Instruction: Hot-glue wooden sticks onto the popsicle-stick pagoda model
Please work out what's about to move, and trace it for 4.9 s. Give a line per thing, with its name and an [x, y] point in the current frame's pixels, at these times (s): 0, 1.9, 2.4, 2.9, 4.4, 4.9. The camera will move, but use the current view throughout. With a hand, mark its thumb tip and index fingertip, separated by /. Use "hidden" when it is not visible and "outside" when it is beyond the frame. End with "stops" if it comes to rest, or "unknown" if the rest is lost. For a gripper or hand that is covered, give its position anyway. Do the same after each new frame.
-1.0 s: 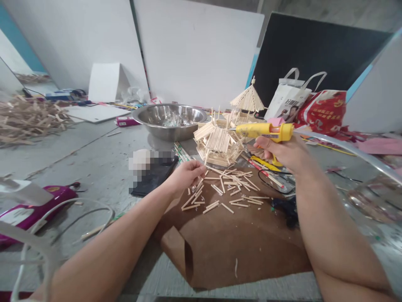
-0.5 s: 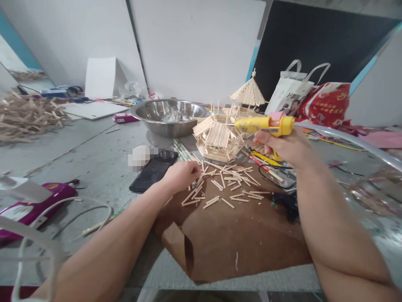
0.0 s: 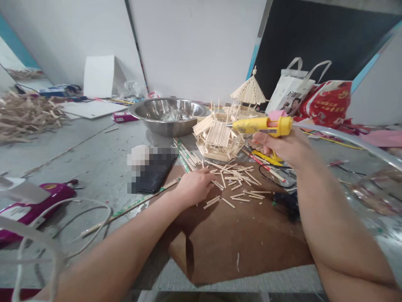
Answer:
left hand: [212, 184]/[216, 182] [205, 139]/[203, 146] [205, 137]/[203, 144] stops

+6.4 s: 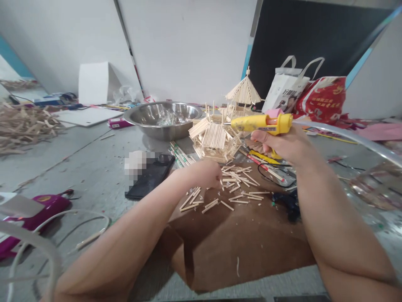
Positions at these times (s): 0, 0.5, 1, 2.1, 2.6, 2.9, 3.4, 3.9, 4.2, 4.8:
yellow hot glue gun: [264, 124] [263, 124] [263, 124] [259, 127] [257, 127] stops
short wooden stick: hidden hidden [207, 150] [202, 139] [202, 137] stops
left hand: [219, 185]/[217, 188] [211, 186]/[214, 187] [207, 155]/[207, 154] [201, 143]/[200, 148] stops

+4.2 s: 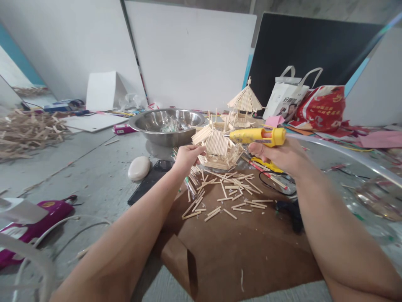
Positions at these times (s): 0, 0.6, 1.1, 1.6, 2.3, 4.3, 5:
yellow hot glue gun: [259, 136] [259, 136] [266, 132] [277, 136] [274, 156] [277, 161] [277, 161]
left hand: [205, 148]/[205, 152] [205, 148]/[205, 153] [205, 144]/[206, 147] [228, 186]/[228, 191] [216, 200]/[214, 204] [199, 168]/[199, 172] [198, 168]/[199, 171]
right hand: [249, 146]/[254, 149] [248, 145]/[251, 146] [257, 143]/[260, 145] [274, 137]/[276, 139] [278, 152]/[284, 153] [235, 166]/[234, 164] [197, 154]/[194, 161]

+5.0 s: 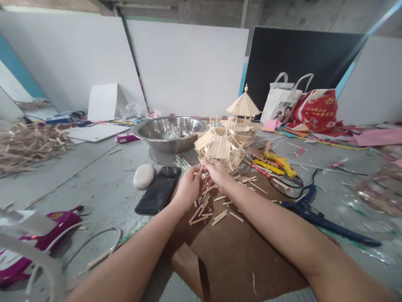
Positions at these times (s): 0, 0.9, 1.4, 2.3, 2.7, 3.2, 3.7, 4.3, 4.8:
long wooden stick: [200, 171] [202, 170] [203, 170] [203, 169] [203, 169] [205, 177] [215, 200] [214, 184] [214, 178]
left hand: [203, 172]/[204, 175] [205, 174]/[207, 177] [205, 174]/[207, 177] [205, 175]/[206, 178] [205, 174]/[207, 178] [207, 173]/[206, 175] [215, 176]/[221, 186] [220, 179]/[216, 194] [218, 178]/[216, 191]
right hand: [202, 159]/[199, 166] [206, 159]/[203, 160] [206, 158]/[203, 159] [207, 157]/[206, 158] [208, 157]/[206, 158] [206, 159]/[206, 161] [214, 175]/[214, 178] [219, 181]/[219, 178] [292, 199]/[282, 181]

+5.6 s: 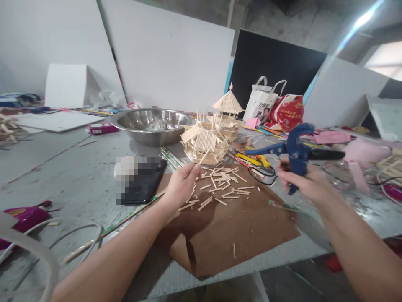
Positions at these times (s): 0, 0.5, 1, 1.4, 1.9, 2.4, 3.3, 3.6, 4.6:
blue cutting pliers: [296, 154] [248, 154] [254, 159] [256, 157] [229, 172] [223, 182] [223, 182] [224, 181] [229, 182]
long wooden stick: [198, 166] [196, 163] [202, 167] [198, 164] [206, 168] [213, 177] [214, 176] [214, 175] [212, 178]
left hand: [200, 167]/[199, 179] [199, 165]/[195, 181] [202, 170]/[199, 185] [201, 168]/[196, 182] [207, 172]/[201, 187] [213, 182]/[211, 192] [213, 182]/[212, 190] [213, 181]/[214, 182] [208, 189]/[208, 187]
right hand: [278, 172]/[276, 168] [236, 179]/[229, 166] [247, 183]/[239, 162] [242, 172]/[241, 167] [232, 187]/[229, 169] [228, 196]/[222, 177] [230, 195]/[224, 180] [225, 191]/[225, 182] [229, 174]/[236, 195]

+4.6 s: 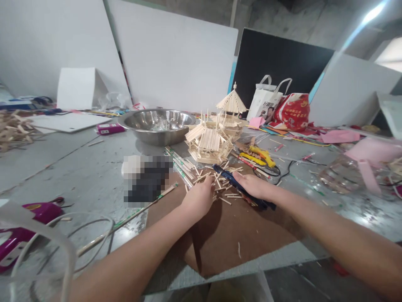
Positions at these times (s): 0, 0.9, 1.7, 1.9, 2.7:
blue cutting pliers: [234, 181] [231, 186] [232, 167] [233, 170] hidden
long wooden stick: [216, 177] [215, 181] [220, 163] [219, 165] [214, 172]
left hand: [212, 188]/[212, 186] [206, 195]/[212, 183] [213, 175]/[218, 165] unknown
right hand: [233, 173]/[240, 194] [225, 173]/[239, 194] [237, 185]/[228, 166] [242, 183]/[233, 163] [226, 170]/[224, 167]

